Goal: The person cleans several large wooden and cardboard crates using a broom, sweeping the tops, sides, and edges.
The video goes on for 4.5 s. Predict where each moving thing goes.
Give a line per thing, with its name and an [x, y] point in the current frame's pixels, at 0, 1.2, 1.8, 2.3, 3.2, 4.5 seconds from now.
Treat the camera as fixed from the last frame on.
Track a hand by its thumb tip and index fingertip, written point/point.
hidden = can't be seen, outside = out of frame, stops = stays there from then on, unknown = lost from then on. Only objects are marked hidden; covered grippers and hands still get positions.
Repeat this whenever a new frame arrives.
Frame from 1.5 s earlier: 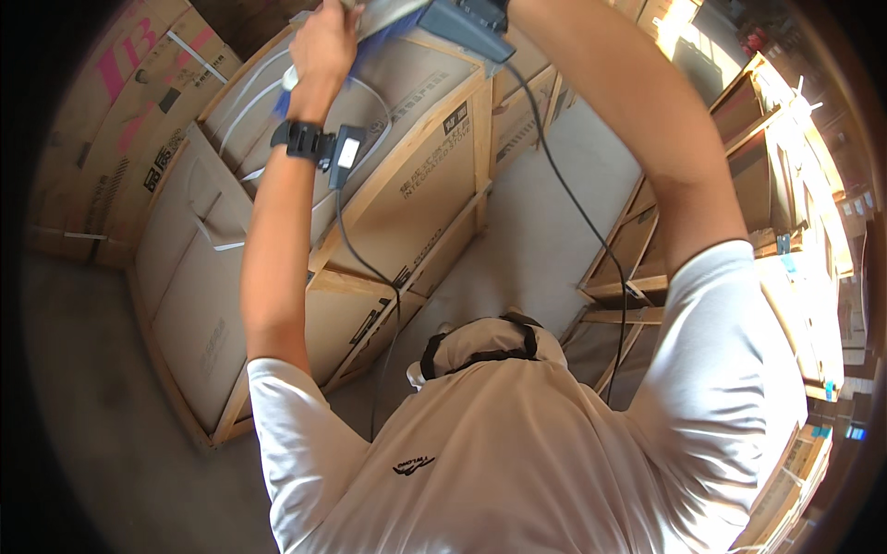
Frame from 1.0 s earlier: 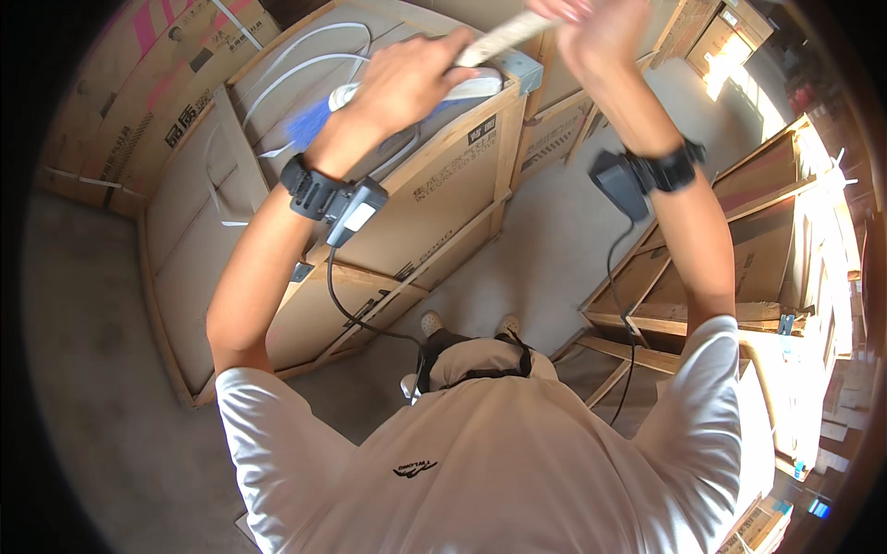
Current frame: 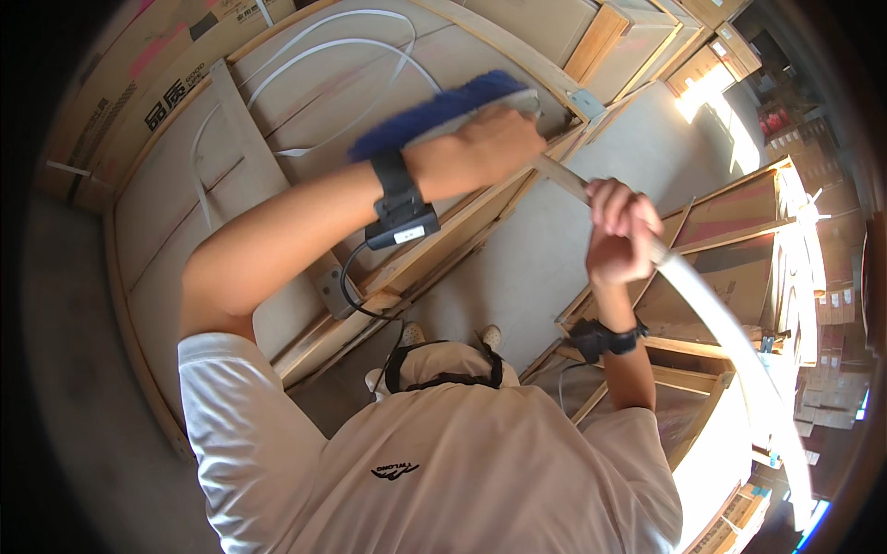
broom with blue bristles: [471, 122] [414, 57] [456, 89] [317, 91] [300, 88] [157, 185]
looped white packing strap: [298, 55] [298, 55] [298, 55] [298, 55] [350, 90] [250, 213]
left hand: [511, 154]/[523, 145] [438, 94]/[444, 80] [492, 115]/[484, 108] [331, 14]/[319, 19] [307, 35]/[296, 52] [163, 146]/[154, 142]
right hand: [641, 212]/[625, 235] [518, 78]/[512, 97] [619, 104]/[619, 129] unknown

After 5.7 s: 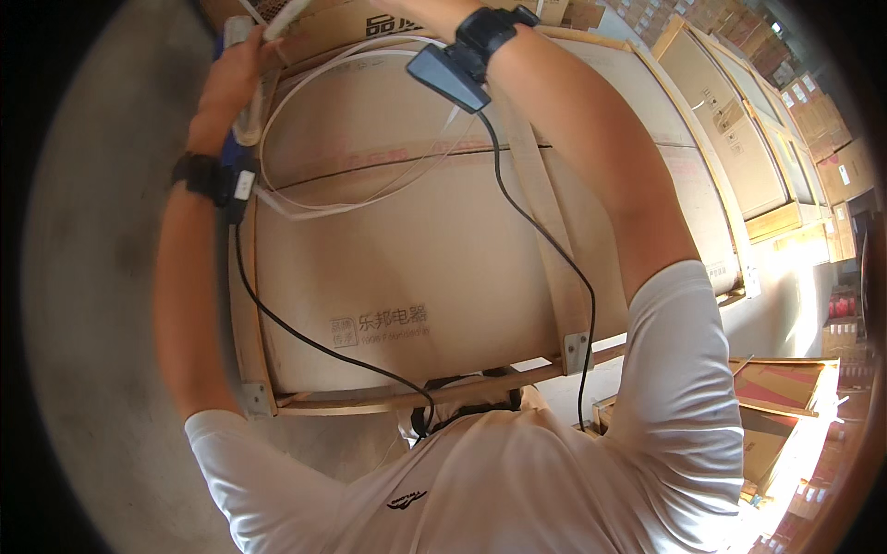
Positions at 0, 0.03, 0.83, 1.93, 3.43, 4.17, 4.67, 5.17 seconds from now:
broom with blue bristles: [252, 86] [272, 79] [524, 78] [738, 405] [806, 422] [783, 458] [782, 455] [697, 507]
looped white packing strap: [340, 205] [344, 204] [347, 59] [347, 59] hidden hidden hidden hidden
left hand: [278, 46]/[273, 31] [295, 43]/[291, 30] [527, 39]/[534, 33] [755, 369]/[750, 349] [785, 461]/[788, 451] [775, 473]/[778, 477] [754, 471]/[762, 476] [681, 505]/[686, 517]

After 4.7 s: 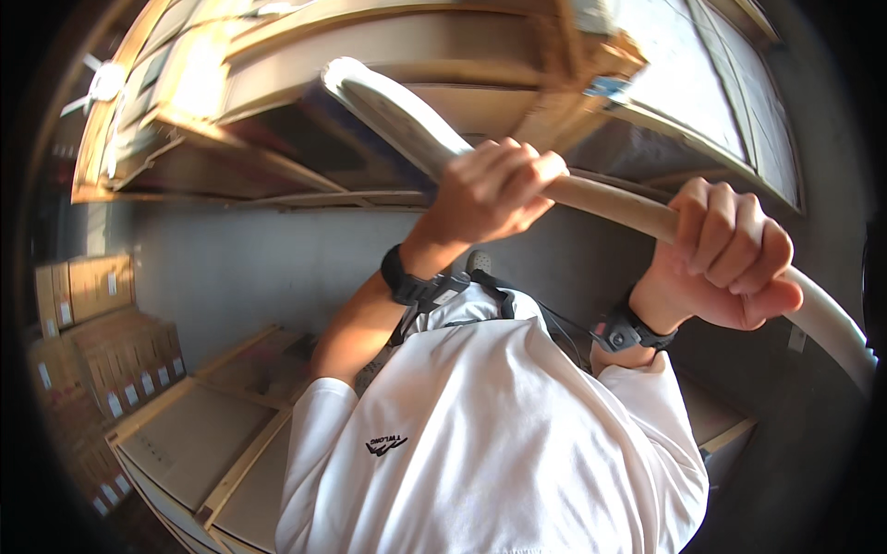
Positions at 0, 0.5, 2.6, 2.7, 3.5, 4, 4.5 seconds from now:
broom with blue bristles: [437, 150] [647, 211] [736, 180] [737, 180] [803, 166] [777, 110] [718, 4]
left hand: [544, 181]/[554, 162] [678, 270]/[696, 263] [752, 221]/[760, 219] [752, 220]/[759, 218] [815, 210]/[817, 201] [772, 113]/[775, 102] outside
right hand: [801, 314]/[736, 284] [779, 361]/[752, 351] [811, 270]/[799, 278] [811, 270]/[798, 278] unknown

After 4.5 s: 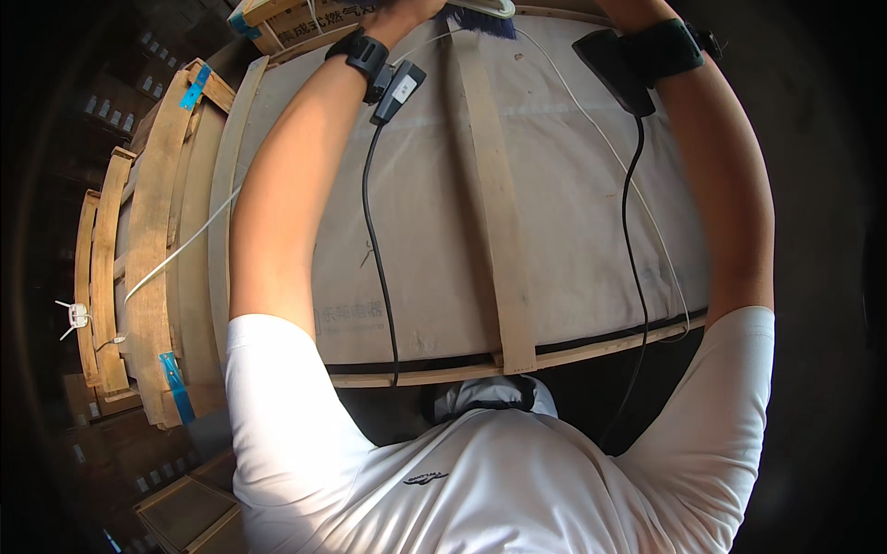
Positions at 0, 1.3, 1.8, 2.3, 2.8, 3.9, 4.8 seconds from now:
broom with blue bristles: [478, 8] [508, 51] [211, 169] [323, 147] [609, 89] [506, 59] [197, 151]
left hand: outside outside [236, 93]/[233, 103] [372, 83]/[359, 99] [676, 51]/[664, 61] [608, 25]/[556, 32] [227, 80]/[221, 96]

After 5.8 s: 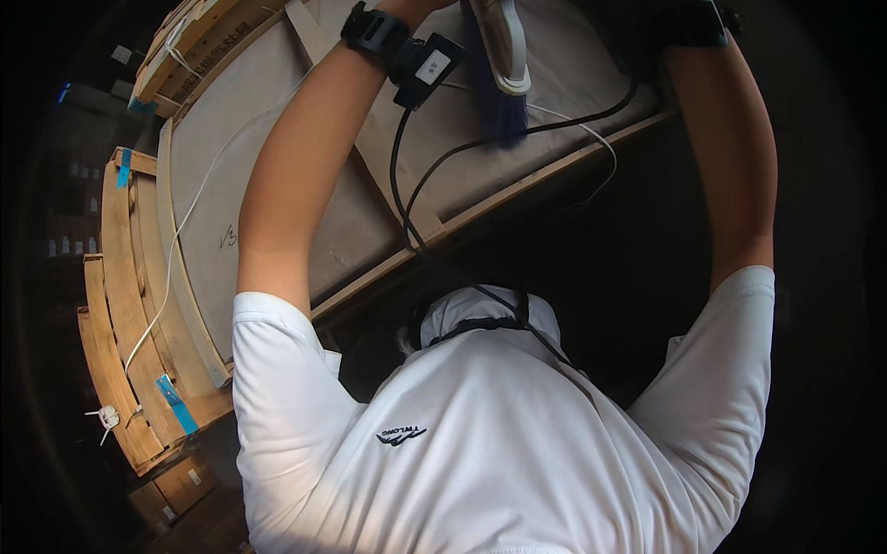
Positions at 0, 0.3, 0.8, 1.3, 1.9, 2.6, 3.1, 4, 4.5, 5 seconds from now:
broom with blue bristles: [499, 35] [344, 82] [289, 111] [248, 141] [508, 170] [692, 252] [628, 339] [628, 328] [621, 289] [571, 295]
left hand: outside outside/[374, 4] [247, 4]/[259, 5] [226, 39]/[244, 24] [602, 136]/[582, 109] [698, 305]/[718, 293] [390, 334]/[395, 329] [263, 160]/[243, 142] [244, 209]/[232, 191] [161, 387]/[144, 374]

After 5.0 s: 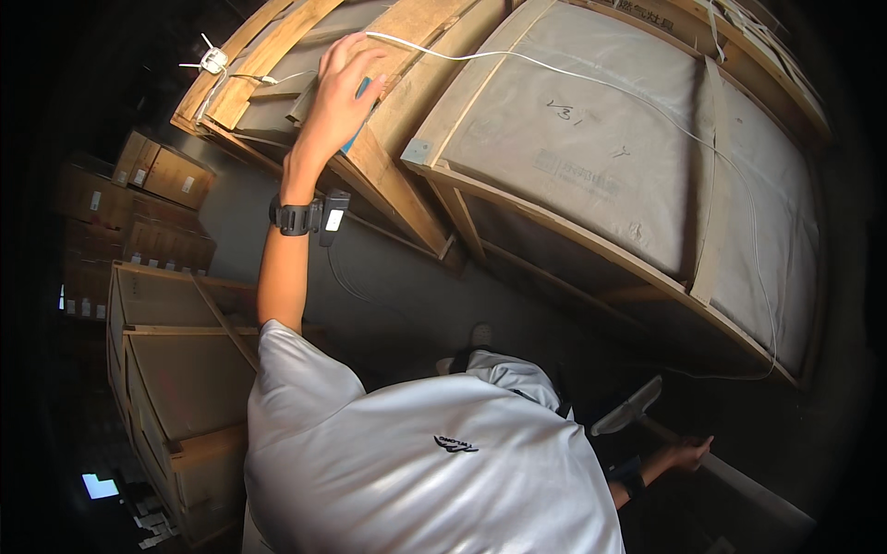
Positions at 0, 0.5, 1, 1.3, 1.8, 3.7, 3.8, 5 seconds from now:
broom with blue bristles: [631, 410] [607, 399] [602, 407] [607, 403] [623, 405] [473, 323] [470, 323] [410, 315]
white power cord: [596, 80] [596, 80] [500, 97] [481, 197] [468, 292] [331, 235] stops
left hand: [392, 80]/[396, 54] [328, 66]/[339, 51] [233, 63]/[245, 60] [228, 161]/[235, 154] [337, 220]/[346, 212] [543, 361]/[536, 353] [540, 359]/[533, 352] [483, 324]/[477, 323]
right hand: [714, 437]/[701, 440] [699, 434]/[681, 441] [698, 442]/[681, 449] [702, 432]/[684, 438] [707, 428]/[690, 435] [592, 369]/[580, 377] [590, 369]/[578, 374] [547, 360]/[545, 349]

